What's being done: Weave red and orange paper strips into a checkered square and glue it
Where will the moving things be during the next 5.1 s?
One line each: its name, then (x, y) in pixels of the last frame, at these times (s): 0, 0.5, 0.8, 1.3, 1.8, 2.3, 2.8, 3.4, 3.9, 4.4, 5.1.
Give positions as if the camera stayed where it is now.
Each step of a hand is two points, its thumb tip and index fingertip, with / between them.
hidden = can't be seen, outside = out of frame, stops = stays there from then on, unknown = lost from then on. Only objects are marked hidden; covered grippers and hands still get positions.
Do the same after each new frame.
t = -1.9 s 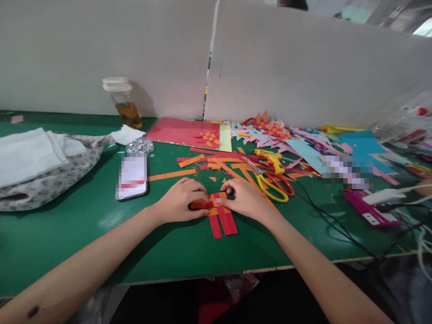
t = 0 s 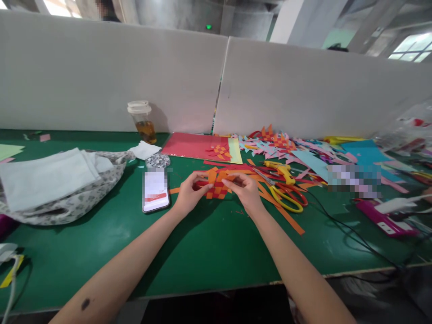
woven red and orange paper square: (216, 185) (220, 191) (223, 193) (226, 193) (223, 198) (220, 187) (217, 191) (222, 204) stops
left hand: (212, 185)/(208, 177) (217, 190)/(212, 186) (219, 192)/(214, 187) (212, 182)/(211, 181) (220, 196)/(216, 193) (215, 186)/(209, 184) (217, 186)/(215, 178) (217, 186)/(215, 188) (215, 184)/(214, 187) (215, 183)/(211, 185) (216, 184)/(211, 186)
right hand: (224, 180)/(227, 178) (225, 180)/(231, 172) (220, 189)/(225, 169) (228, 179)/(233, 168) (222, 186)/(225, 174) (226, 178)/(231, 170) (225, 183)/(226, 173) (223, 190)/(221, 184) (224, 190)/(222, 186) (221, 191)/(222, 189) (218, 189)/(218, 188)

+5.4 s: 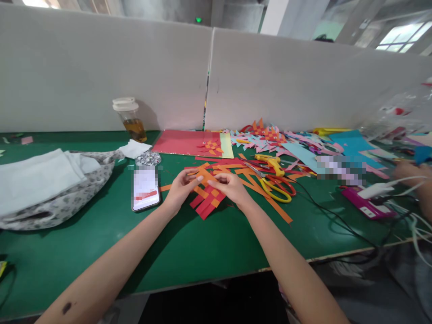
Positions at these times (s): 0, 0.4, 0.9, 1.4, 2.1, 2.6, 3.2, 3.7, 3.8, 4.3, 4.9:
woven red and orange paper square: (208, 193) (209, 183) (209, 182) (208, 188) (211, 173) (205, 174) (205, 178) (208, 180) (209, 181) (209, 182) (209, 178)
left hand: (202, 177)/(199, 172) (206, 183)/(204, 182) (205, 181)/(203, 183) (203, 180)/(203, 180) (202, 177)/(192, 167) (198, 175)/(193, 174) (199, 177)/(196, 175) (201, 179)/(197, 174) (202, 180)/(198, 175) (186, 166)/(191, 173) (202, 181)/(197, 166)
right hand: (208, 181)/(210, 183) (214, 174)/(217, 172) (212, 178)/(212, 172) (209, 181)/(210, 174) (219, 170)/(223, 168) (211, 180)/(217, 166) (209, 185)/(212, 172) (213, 179)/(215, 173) stops

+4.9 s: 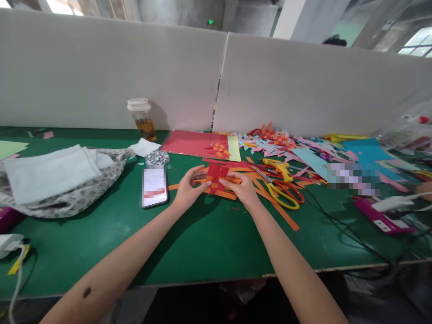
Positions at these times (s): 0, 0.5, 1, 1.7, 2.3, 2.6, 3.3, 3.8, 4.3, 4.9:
left hand: (210, 183)/(205, 168) (197, 170)/(203, 168) (210, 186)/(208, 180) (208, 186)/(208, 175) (210, 186)/(209, 176) (206, 179)/(208, 179) (207, 182)/(208, 182) (205, 183)/(205, 172) (208, 184)/(206, 172) (203, 177)/(200, 172)

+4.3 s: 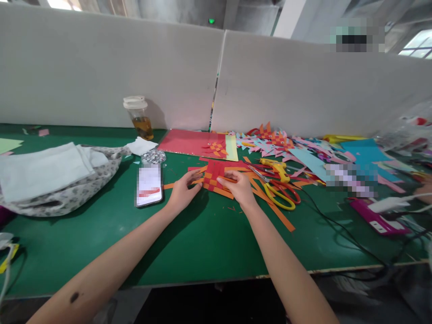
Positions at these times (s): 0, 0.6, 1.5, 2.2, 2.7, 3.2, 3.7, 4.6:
woven red and orange paper square: (214, 178) (213, 180) (205, 190) (207, 194) (212, 189) (212, 189) (209, 193) (205, 183)
left hand: (203, 183)/(202, 171) (198, 176)/(195, 170) (206, 182)/(203, 176) (209, 185)/(205, 178) (210, 188)/(207, 178) (211, 189)/(209, 179) (213, 193)/(211, 181) (206, 185)/(202, 175)
right hand: (218, 178)/(222, 176) (216, 180)/(220, 176) (213, 185)/(215, 178) (210, 187)/(214, 187) (213, 183)/(218, 185) (215, 179)/(220, 181) (210, 184)/(213, 184) (217, 183)/(218, 179)

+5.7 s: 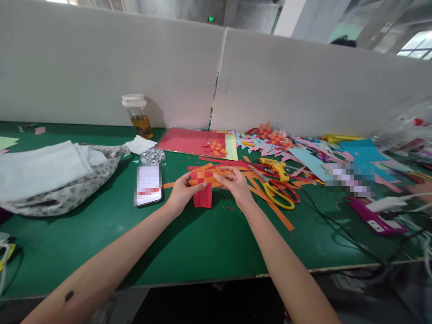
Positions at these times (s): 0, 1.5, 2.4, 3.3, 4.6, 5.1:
woven red and orange paper square: (203, 182) (215, 190) (214, 189) (210, 191) stops
left hand: (209, 183)/(205, 173) (209, 182)/(209, 184) (212, 190)/(208, 185) (213, 190)/(211, 181) (206, 180)/(206, 180) (207, 181)/(207, 179)
right hand: (217, 174)/(222, 169) (215, 179)/(221, 167) (215, 178)/(219, 168) (214, 181)/(217, 173) stops

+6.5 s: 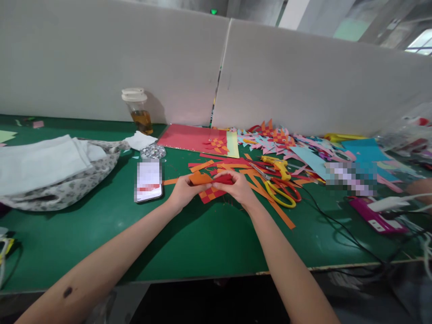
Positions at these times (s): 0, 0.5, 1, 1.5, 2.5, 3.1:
woven red and orange paper square: (209, 187) (207, 174) (215, 171) (209, 181) (211, 175) (222, 177)
left hand: (211, 185)/(210, 179) (207, 183)/(210, 182) (200, 178)/(206, 162) (216, 190)/(213, 176) (207, 177)/(204, 161) (207, 176)/(208, 177)
right hand: (213, 184)/(215, 178) (214, 182)/(207, 184) (219, 174)/(220, 169) (212, 185)/(213, 179) (216, 178)/(216, 173) (222, 173)/(222, 168)

